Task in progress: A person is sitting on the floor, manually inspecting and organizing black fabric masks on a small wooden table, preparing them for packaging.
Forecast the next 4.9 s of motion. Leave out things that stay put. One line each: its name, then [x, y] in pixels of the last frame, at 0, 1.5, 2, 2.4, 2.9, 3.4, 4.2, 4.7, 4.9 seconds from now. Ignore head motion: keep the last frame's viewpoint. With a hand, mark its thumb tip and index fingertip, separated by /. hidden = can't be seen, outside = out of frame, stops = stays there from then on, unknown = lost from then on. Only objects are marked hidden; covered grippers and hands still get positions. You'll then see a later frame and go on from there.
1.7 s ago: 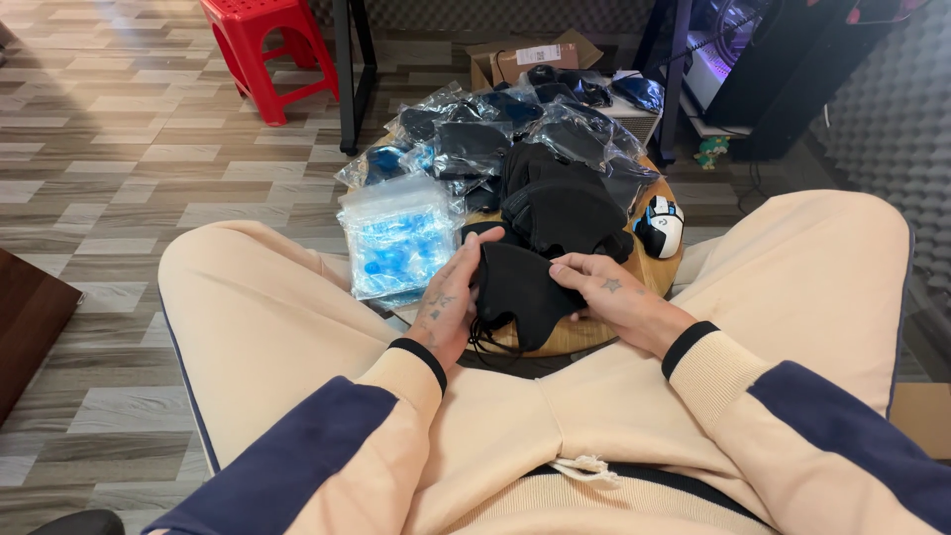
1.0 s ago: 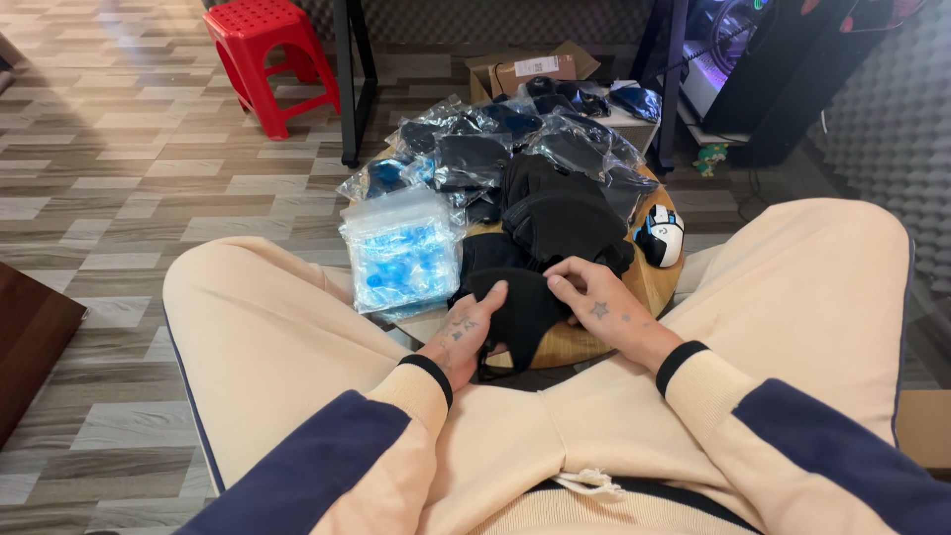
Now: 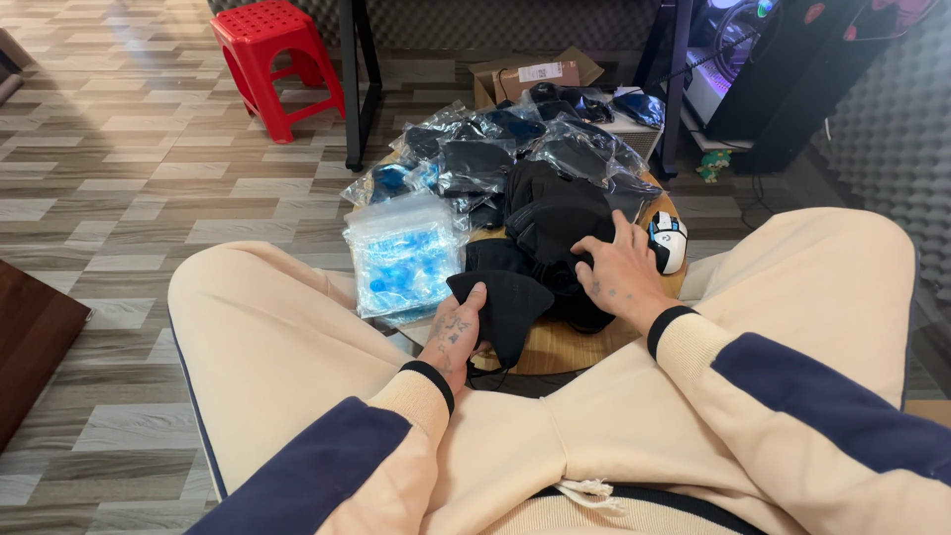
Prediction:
stack of black fabric masks: [505, 308] [509, 316] [524, 313] [525, 303] [526, 300] [504, 297] [507, 299] [501, 295] [495, 292]
black fabric mask: [568, 229] [519, 303] hidden hidden hidden hidden hidden hidden hidden
black fabric mask: hidden [568, 229] [568, 229] [568, 229] [568, 229] [568, 229] [568, 231] [579, 220] [590, 237]
left hand: [487, 271]/[466, 283] [526, 270]/[498, 294] [493, 270]/[495, 281] [477, 249]/[504, 238] [502, 249]/[510, 260] [477, 269]/[461, 287] [484, 267]/[469, 284] [478, 265]/[462, 279] [471, 267]/[456, 277]
right hand: [582, 263]/[577, 249] [556, 286]/[555, 278] [555, 281]/[549, 273] [558, 271]/[542, 281] [552, 263]/[538, 271] [573, 250]/[572, 239] [595, 240]/[612, 206] [624, 210]/[620, 205] [635, 225]/[627, 217]

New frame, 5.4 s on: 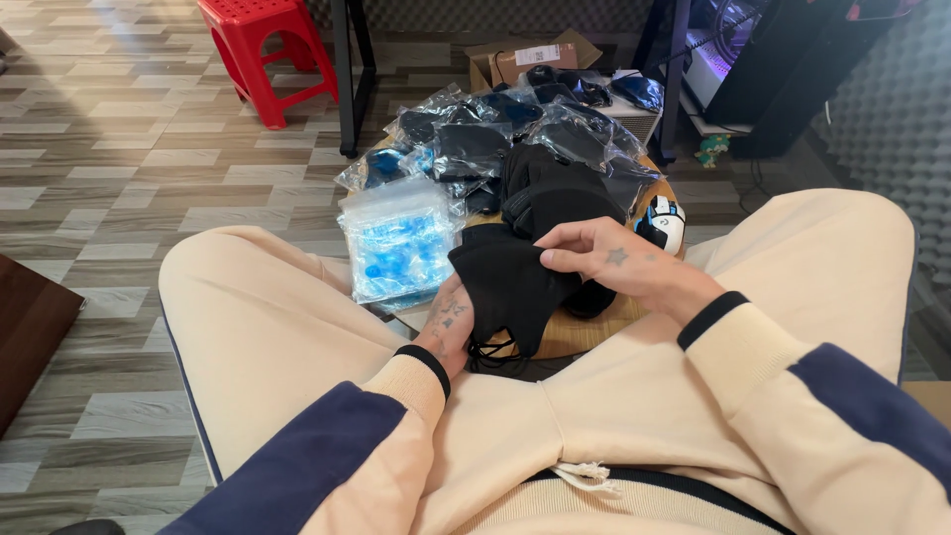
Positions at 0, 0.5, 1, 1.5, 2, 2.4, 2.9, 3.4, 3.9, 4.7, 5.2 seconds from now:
stack of black fabric masks: [499, 300] [508, 293] [518, 290] [516, 289] [512, 293] [505, 287] [506, 287] [507, 286] [496, 283] [504, 298] [513, 291]
black fabric mask: [565, 210] [565, 210] [565, 210] [565, 210] [565, 210] [565, 210] [561, 220] [567, 219] [589, 218] [513, 285] hidden
left hand: [485, 256]/[484, 264] [468, 231]/[490, 250] [477, 235]/[499, 239] [462, 232]/[497, 226] [501, 257]/[482, 270] [490, 255]/[469, 272] [489, 252]/[473, 268] [487, 257]/[473, 270] [474, 252]/[457, 267] [510, 241]/[492, 270] [491, 232]/[472, 260]
right hand: [548, 255]/[536, 253] [547, 263]/[552, 251] [553, 259]/[542, 273] [546, 259]/[532, 276] [546, 259]/[538, 265] [589, 233]/[581, 230] [593, 236]/[585, 229] [626, 205]/[627, 197] [647, 203]/[648, 195] [558, 267]/[552, 260] [551, 255]/[549, 271]

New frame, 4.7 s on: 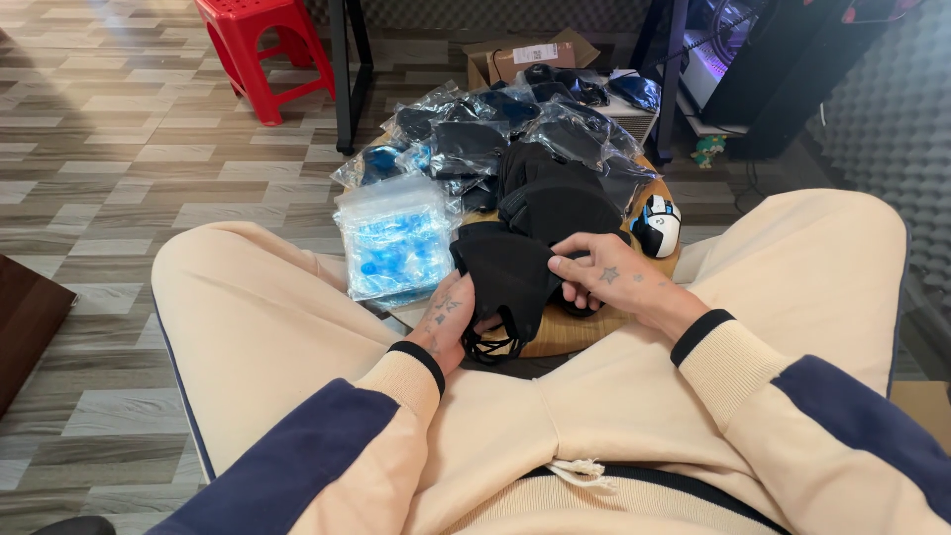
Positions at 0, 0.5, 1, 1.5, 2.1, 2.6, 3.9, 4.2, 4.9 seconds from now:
stack of black fabric masks: [502, 294] [511, 287] [515, 280] [516, 286] [501, 281] [503, 281] [502, 295] [505, 295] [518, 284]
black fabric mask: [562, 210] [562, 210] [562, 210] [562, 210] [562, 210] [561, 219] [511, 277] [516, 280] hidden
left hand: [508, 238]/[490, 267] [489, 228]/[470, 257] [458, 231]/[487, 220] [508, 247]/[475, 269] [486, 251]/[466, 267] [490, 248]/[467, 266] [501, 254]/[483, 260] [490, 259]/[512, 277] [463, 227]/[494, 221]
right hand: [556, 264]/[550, 257] [549, 252]/[547, 268] [557, 253]/[547, 277] [547, 252]/[539, 270] [583, 233]/[580, 223] [606, 215]/[613, 201] [557, 257]/[560, 256] [555, 262]/[559, 263] [557, 262]/[549, 281]

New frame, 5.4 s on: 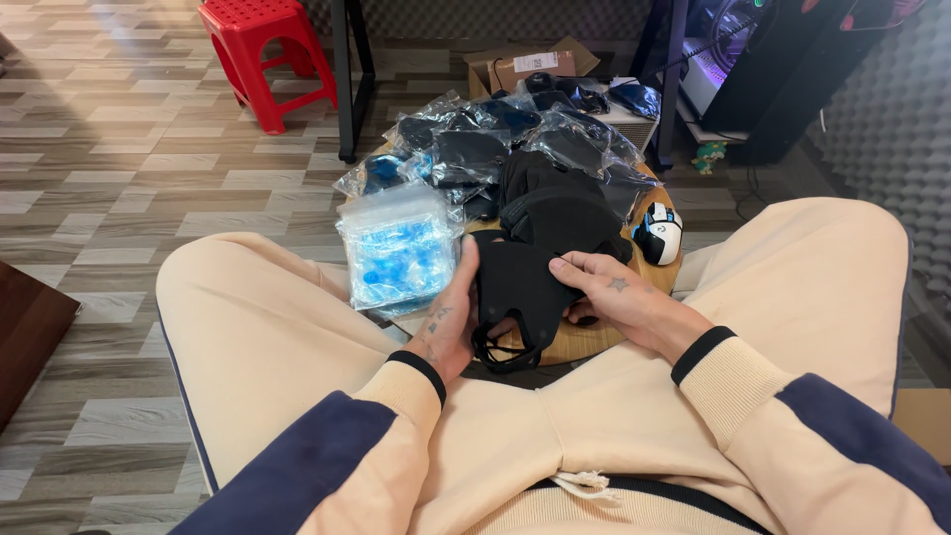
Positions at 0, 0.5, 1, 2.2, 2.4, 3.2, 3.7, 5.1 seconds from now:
stack of black fabric masks: [520, 290] [518, 296] [502, 290] [495, 282] [494, 301] [515, 291] [510, 288] [508, 285]
black fabric mask: [566, 223] [566, 223] [566, 223] [575, 247] [511, 282] hidden hidden hidden
left hand: [474, 230]/[498, 241] [507, 265]/[483, 281] [485, 267]/[467, 275] [471, 261]/[457, 270] [482, 248]/[462, 264] [493, 243]/[478, 267] [453, 232]/[492, 224] [483, 258]/[475, 266]
right hand: [555, 264]/[550, 284] [550, 264]/[546, 281] [583, 235]/[582, 226] [612, 225]/[606, 216] [560, 260]/[552, 259] [557, 262]/[559, 277] [548, 258]/[544, 284] [570, 247]/[568, 233]

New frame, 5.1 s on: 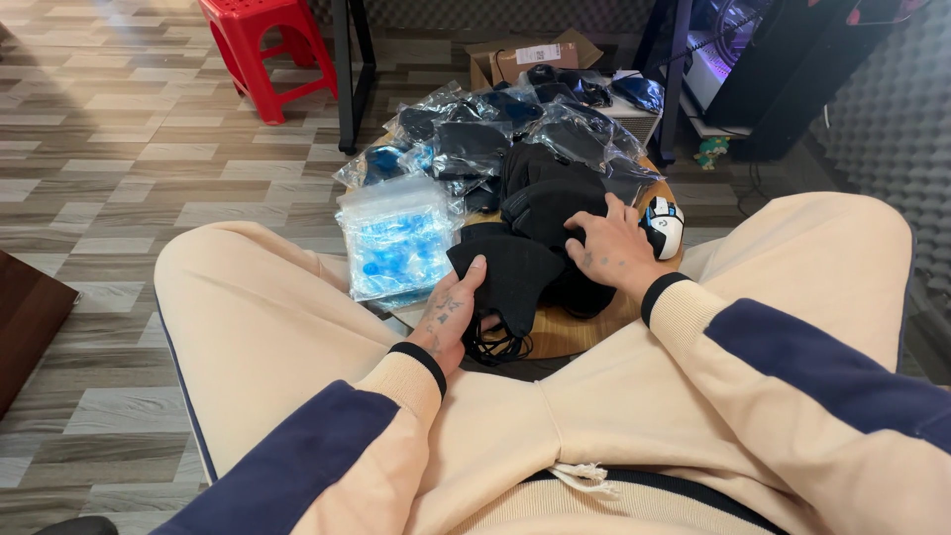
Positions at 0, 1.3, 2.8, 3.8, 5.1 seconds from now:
black fabric mask: [554, 214] [585, 257] hidden hidden hidden
black fabric mask: hidden hidden [559, 210] [559, 210] [603, 237]
left hand: [484, 250]/[475, 259] [472, 245]/[458, 256] [455, 221]/[493, 214] [486, 247]/[468, 261] [472, 249]/[456, 259]
right hand: [571, 240]/[569, 226] [606, 228]/[598, 234] [549, 244]/[541, 272] [580, 234]/[577, 231] [652, 221]/[645, 213]

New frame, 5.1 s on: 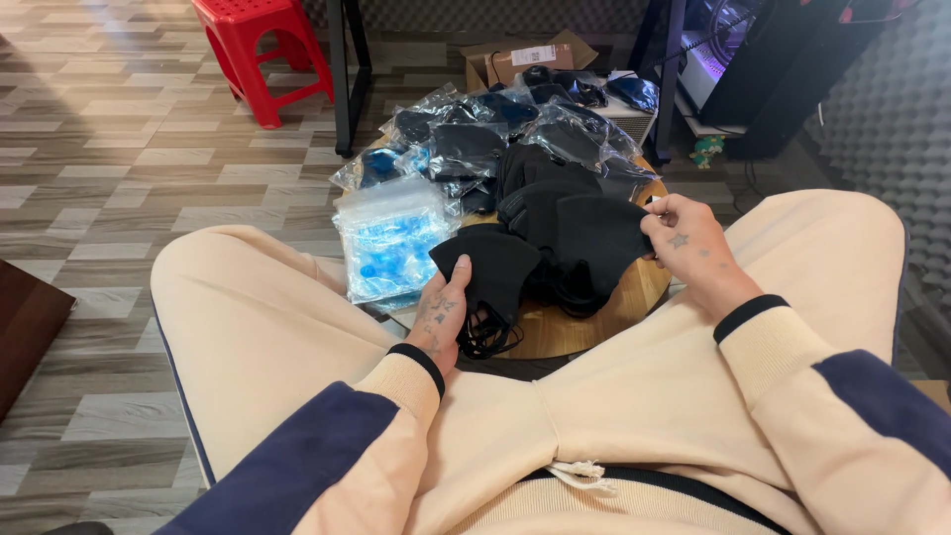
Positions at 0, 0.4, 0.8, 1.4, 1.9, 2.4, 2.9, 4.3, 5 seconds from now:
stack of black fabric masks: [492, 273] [493, 295] [502, 298] [516, 289] [510, 284] [513, 288] [502, 281] [487, 298] [505, 290]
black fabric mask: [599, 238] [509, 281] [512, 279] hidden hidden hidden hidden hidden hidden
black fabric mask: hidden [558, 210] [558, 210] [558, 210] [558, 210] [558, 210] [558, 210] [508, 279] [514, 277]
left hand: [469, 251]/[453, 261] [476, 250]/[465, 255] [498, 259]/[491, 257] [496, 239]/[480, 252] [455, 226]/[487, 223] [503, 254]/[475, 270] [486, 256]/[462, 263] [480, 254]/[463, 253] [462, 221]/[467, 247]
right hand: [648, 221]/[641, 214] [556, 257]/[541, 254] [554, 257]/[558, 252] [548, 261]/[553, 251] [551, 261]/[544, 283] [543, 254]/[543, 270] [579, 238]/[578, 229] [555, 251]/[545, 245] [547, 257]/[550, 252]

